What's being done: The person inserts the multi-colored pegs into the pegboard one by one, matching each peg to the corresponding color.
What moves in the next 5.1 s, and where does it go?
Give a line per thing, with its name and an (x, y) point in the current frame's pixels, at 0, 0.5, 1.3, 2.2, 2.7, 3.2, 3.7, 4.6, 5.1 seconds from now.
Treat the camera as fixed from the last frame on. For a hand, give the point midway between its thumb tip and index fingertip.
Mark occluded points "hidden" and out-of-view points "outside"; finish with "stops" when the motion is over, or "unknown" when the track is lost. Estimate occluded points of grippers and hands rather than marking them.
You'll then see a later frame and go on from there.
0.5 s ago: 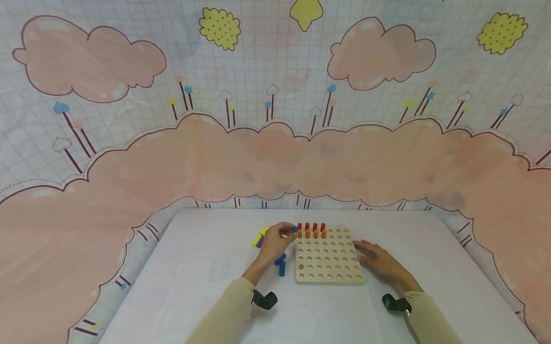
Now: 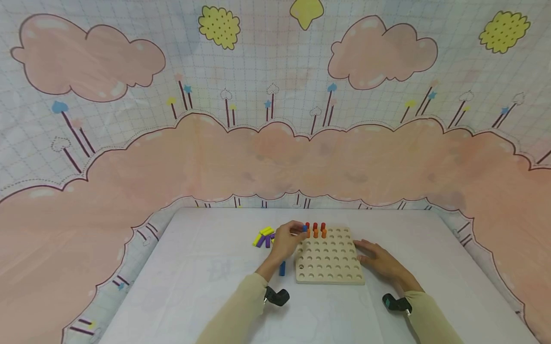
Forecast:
blue peg: (304, 228) (316, 231) (323, 237) (324, 238) stops
left hand: (301, 230) (313, 234) (320, 238) (320, 240) (315, 235) (303, 232) (289, 238) (272, 257) (271, 260)

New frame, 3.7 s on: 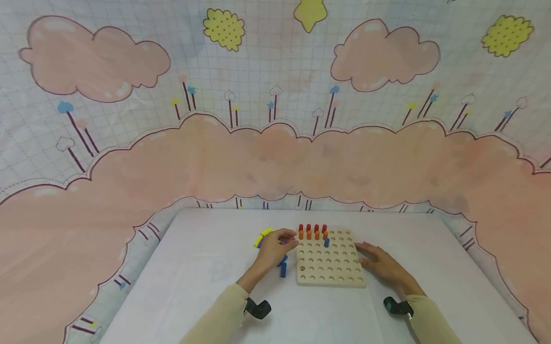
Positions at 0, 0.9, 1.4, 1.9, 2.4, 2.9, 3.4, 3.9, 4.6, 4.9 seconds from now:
blue peg: (283, 260) (283, 260) (282, 257) (276, 253) (271, 252) (277, 246) (289, 238) (303, 235) (315, 237) (316, 238)
left hand: (291, 239) (273, 258) (273, 260) (266, 255) (263, 250) (270, 242) (283, 233) (298, 234) (311, 237) (313, 239)

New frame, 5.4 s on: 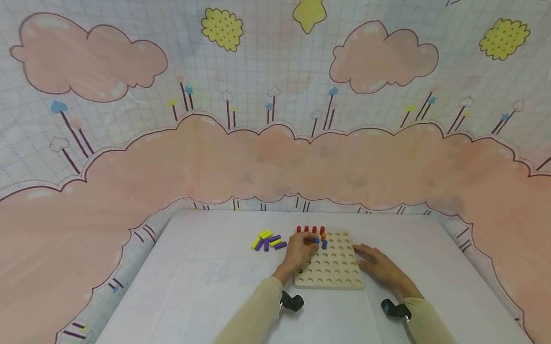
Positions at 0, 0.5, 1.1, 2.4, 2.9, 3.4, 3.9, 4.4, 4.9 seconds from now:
blue peg: (281, 272) (281, 272) (281, 272) (281, 272) (281, 272) (281, 272) (280, 272) (279, 267) (282, 257)
left hand: (312, 241) (311, 242) (301, 241) (273, 260) (275, 266) (276, 269) (275, 270) (275, 266) (278, 255)

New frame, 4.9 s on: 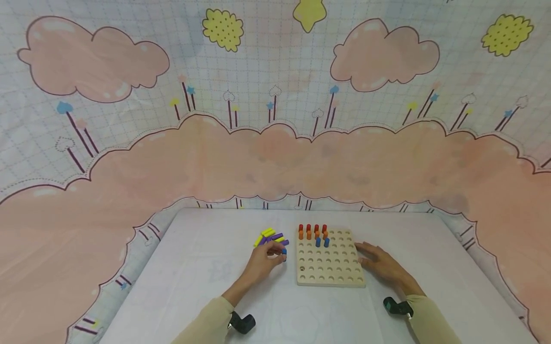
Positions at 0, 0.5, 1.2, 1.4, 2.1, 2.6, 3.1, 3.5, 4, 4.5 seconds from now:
blue peg: (284, 254) (292, 246) (300, 238) (304, 237) (309, 234) (310, 236) (309, 237) stops
left hand: (280, 253) (288, 246) (297, 238) (300, 237) (305, 234) (306, 235) (306, 237) (305, 238) (297, 235) (274, 237)

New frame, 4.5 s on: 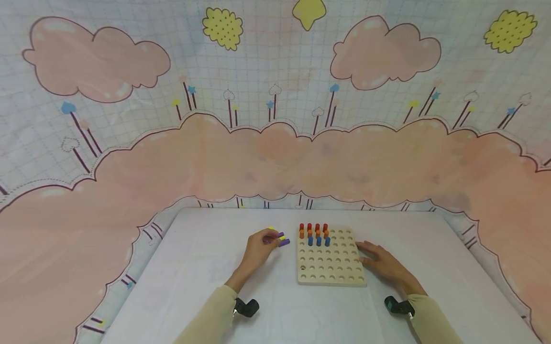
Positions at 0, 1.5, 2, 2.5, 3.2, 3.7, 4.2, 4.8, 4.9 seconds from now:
yellow peg: hidden (260, 238) (256, 241) (255, 240) (258, 232) (272, 234) (294, 239) (313, 240) (315, 240)
left hand: (274, 237) (254, 239) (251, 241) (251, 240) (252, 233) (267, 235) (289, 240) (309, 242) (311, 242)

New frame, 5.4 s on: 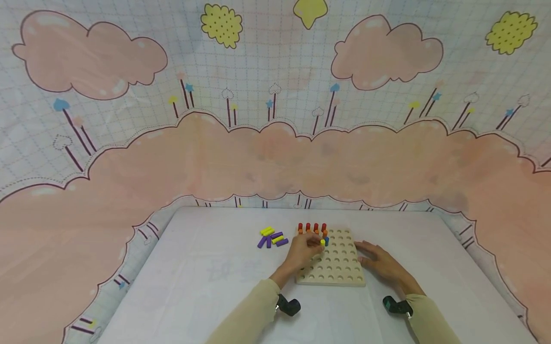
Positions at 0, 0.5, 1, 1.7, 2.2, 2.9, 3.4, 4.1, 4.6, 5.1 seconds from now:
left hand: (318, 244) (319, 248) (320, 248) (321, 247) (321, 247) (305, 240) (286, 233) (259, 230) (256, 229) (261, 230)

